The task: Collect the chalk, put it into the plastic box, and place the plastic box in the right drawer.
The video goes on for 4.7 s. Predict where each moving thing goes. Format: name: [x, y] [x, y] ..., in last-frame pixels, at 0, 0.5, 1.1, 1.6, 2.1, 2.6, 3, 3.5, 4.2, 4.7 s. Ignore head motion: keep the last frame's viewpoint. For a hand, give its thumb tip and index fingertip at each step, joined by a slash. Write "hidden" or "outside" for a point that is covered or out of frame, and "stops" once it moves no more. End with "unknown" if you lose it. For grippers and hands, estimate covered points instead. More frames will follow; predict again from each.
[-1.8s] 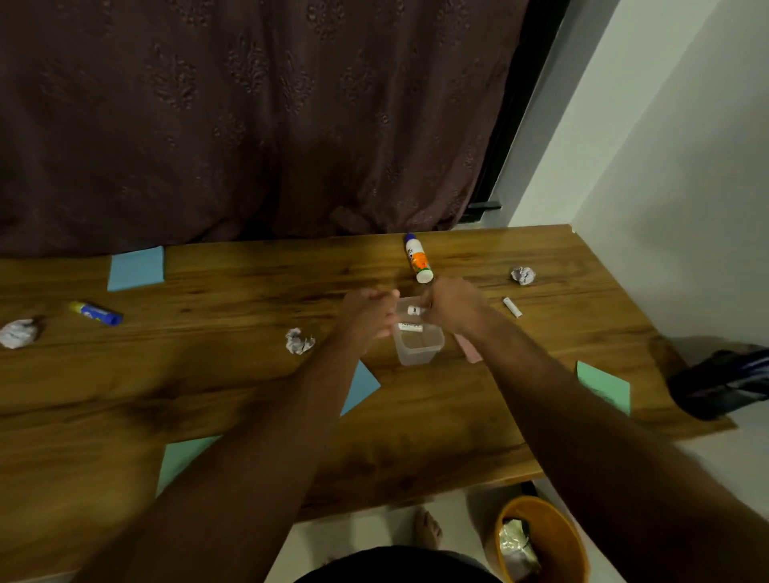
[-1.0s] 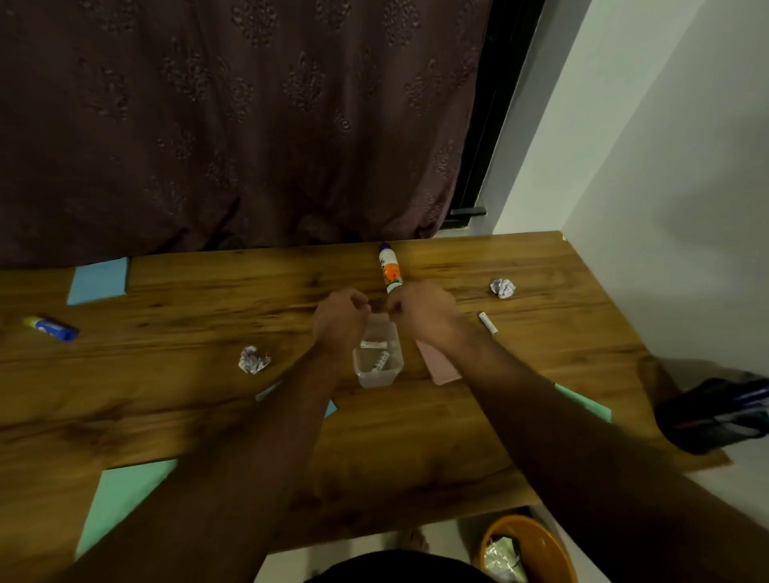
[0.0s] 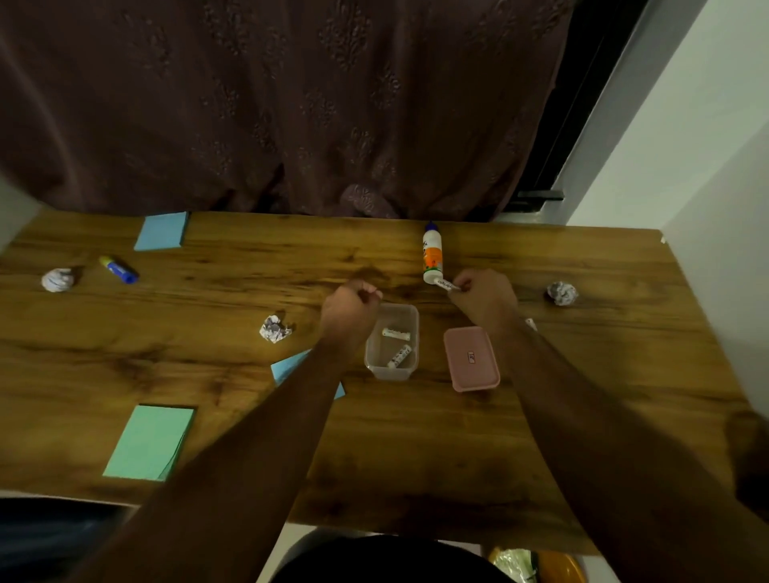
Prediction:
clear plastic box: [393, 341] [393, 341] [393, 341] [393, 341] [393, 341] [393, 341] [393, 341] [393, 341] [402, 349] [386, 370]
pink box lid: [471, 358] [471, 358] [471, 358] [471, 358] [471, 358] [471, 358] [469, 358] [466, 358] [431, 309] [397, 327]
white chalk piece: [447, 285] [388, 336] [387, 354] [387, 354] [387, 354] [387, 354] [387, 354] [387, 354] [387, 354] hidden
white chalk piece: [531, 323] [531, 323] [530, 324] [529, 324] [396, 314] [394, 314] [391, 318] [380, 350] [380, 350] hidden
left hand: [377, 290]/[375, 292] [373, 304]/[378, 302] [375, 303]/[378, 297] [381, 294]/[377, 287] [373, 296]/[377, 298] [365, 306]/[370, 306] [372, 311]/[373, 306] [370, 317]/[370, 317] [374, 319]/[375, 316] [366, 318]/[373, 320]
right hand: [452, 291]/[452, 286] [401, 318]/[394, 316] [477, 302]/[470, 304] [524, 324]/[537, 339] [402, 316]/[401, 309] [403, 316]/[394, 313] [406, 317]/[397, 318] [460, 334]/[464, 335] [402, 314]/[446, 296] [367, 344]/[418, 323]

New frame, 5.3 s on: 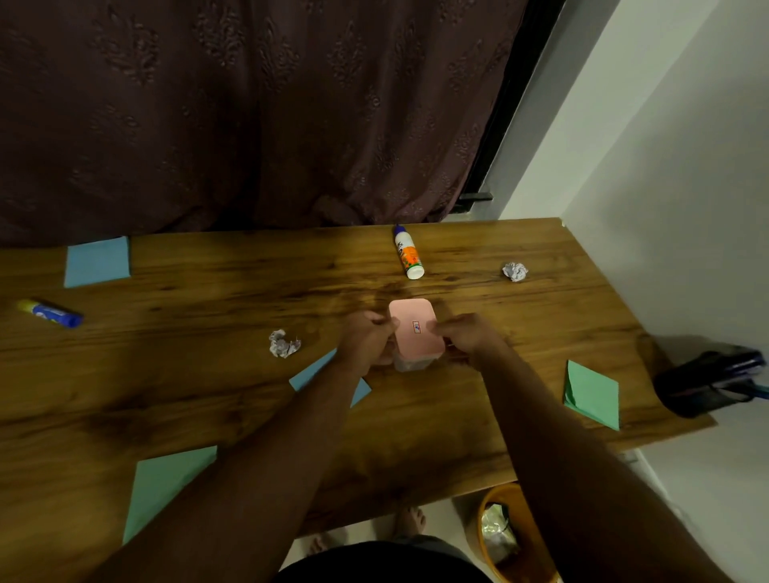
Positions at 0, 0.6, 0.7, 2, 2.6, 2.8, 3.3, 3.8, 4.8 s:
clear plastic box: [416, 351] [415, 351] [416, 351] [411, 351] [428, 356] [465, 367] [536, 427] [522, 460] [538, 488]
pink box lid: [416, 328] [416, 329] [416, 328] [412, 327] [428, 331] [463, 345] [530, 398] [512, 430] [528, 457]
wooden desk drawer: hidden hidden hidden hidden hidden hidden [535, 476] [525, 471] [555, 535]
left hand: [397, 319]/[389, 319] [395, 320]/[387, 319] [396, 320]/[388, 319] [395, 303]/[383, 318] [415, 319]/[399, 324] [459, 341]/[441, 347] [539, 407]/[510, 403] [522, 444]/[495, 439] [529, 470]/[520, 470]
right hand: [427, 327]/[433, 336] [426, 328]/[432, 337] [426, 325]/[435, 338] [428, 316]/[434, 330] [448, 328]/[448, 338] [488, 338]/[492, 343] [597, 472]/[572, 486] [584, 477]/[523, 477] [623, 508]/[621, 507]

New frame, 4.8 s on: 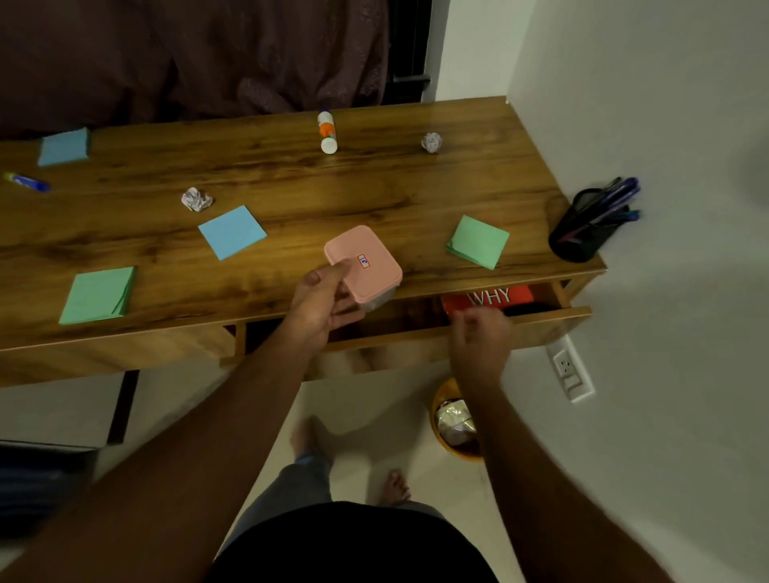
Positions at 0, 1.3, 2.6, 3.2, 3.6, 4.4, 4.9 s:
clear plastic box: [369, 286] [414, 360] [443, 375] [444, 376] [444, 376] [444, 376] hidden
pink box lid: [363, 262] [415, 348] [441, 365] [442, 369] [442, 369] [442, 369] hidden
wooden desk drawer: [408, 345] [410, 413] [410, 413] [410, 413] [421, 415] [411, 342] [407, 316]
left hand: [351, 264]/[349, 269] [400, 342]/[393, 339] [430, 354]/[423, 359] [426, 407]/[422, 418] [427, 438]/[416, 447] [412, 353]/[399, 340] [421, 335]/[395, 309]
right hand: [459, 314]/[463, 317] [453, 377]/[448, 379] [466, 372]/[465, 362] [451, 408]/[454, 412] [450, 423]/[454, 427] [430, 342]/[432, 339] [426, 349]/[423, 303]

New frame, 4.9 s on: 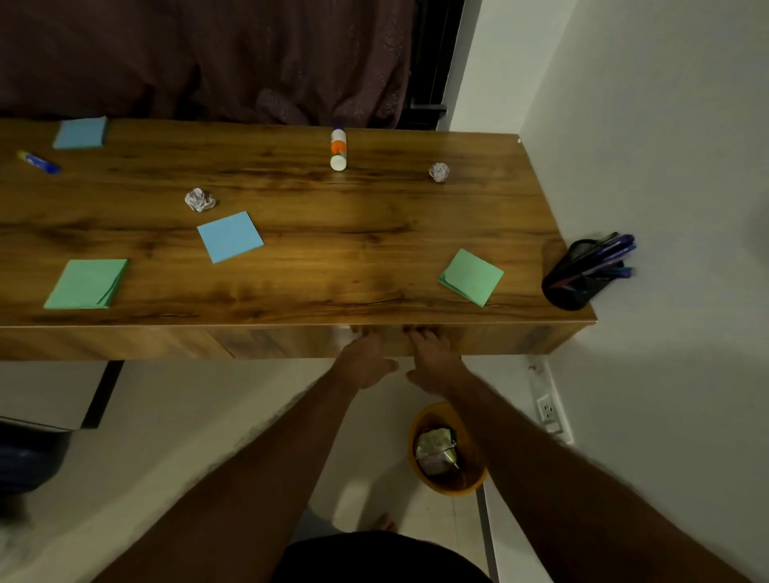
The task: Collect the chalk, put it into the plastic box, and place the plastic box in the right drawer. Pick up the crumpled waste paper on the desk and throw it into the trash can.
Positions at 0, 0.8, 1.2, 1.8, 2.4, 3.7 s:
wooden desk drawer: [390, 340] [387, 367] stops
crumpled paper ball: [439, 172] [439, 172] [439, 172] [436, 168] [395, 157] [196, 201]
left hand: [400, 363]/[378, 332] [347, 254]/[345, 256] [332, 191]/[327, 182] [372, 157]/[366, 149] [370, 137]/[366, 158] [19, 194]/[40, 187]
right hand: [404, 377]/[408, 329] [371, 279]/[370, 278] [370, 212]/[375, 212] [431, 169]/[444, 149] [386, 163]/[390, 156] [189, 197]/[191, 198]

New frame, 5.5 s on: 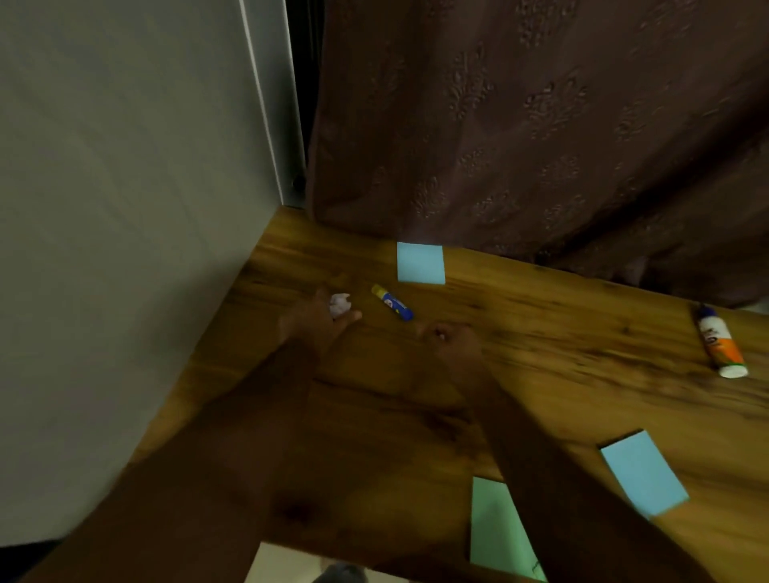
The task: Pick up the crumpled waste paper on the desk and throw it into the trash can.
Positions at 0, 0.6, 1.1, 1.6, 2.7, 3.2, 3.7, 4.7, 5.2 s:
crumpled paper ball: hidden [495, 337] outside outside outside outside outside outside hidden
crumpled white paper ball: [339, 304] [431, 314] [768, 501] outside outside outside outside outside hidden
left hand: [363, 308]/[329, 290] [442, 304]/[437, 321] outside/[762, 513] outside outside outside outside outside outside
right hand: [430, 333]/[424, 334] [472, 331]/[467, 326] [759, 518]/[763, 484] outside outside outside outside outside outside

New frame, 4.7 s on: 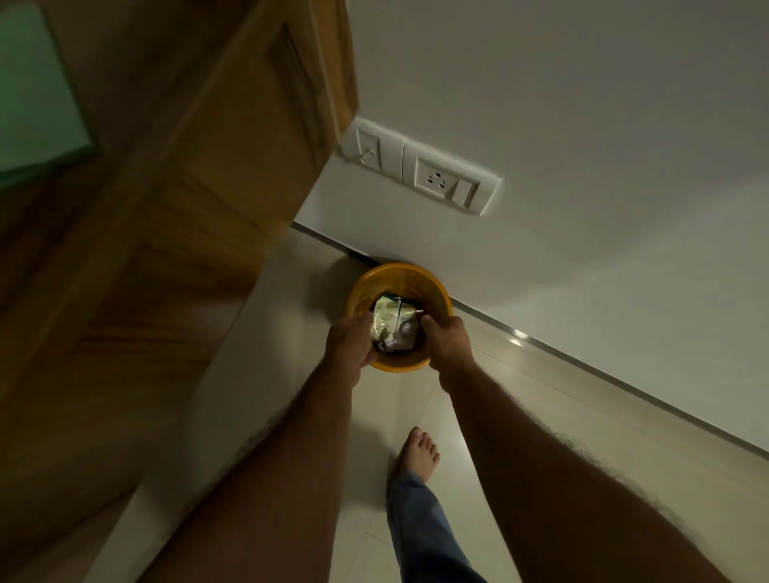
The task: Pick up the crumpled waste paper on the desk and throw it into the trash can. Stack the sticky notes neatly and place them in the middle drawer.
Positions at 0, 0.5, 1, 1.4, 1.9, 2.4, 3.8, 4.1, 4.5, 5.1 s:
blue sticky note pad: outside outside outside outside outside outside outside [37, 112] outside outside
green sticky note pad: [34, 102] [34, 102] [34, 102] [34, 102] [34, 102] [34, 102] [34, 102] [34, 102] outside outside
left hand: [370, 314]/[367, 324] [404, 291]/[406, 294] unknown
right hand: [424, 314]/[427, 320] [421, 289]/[412, 306] unknown

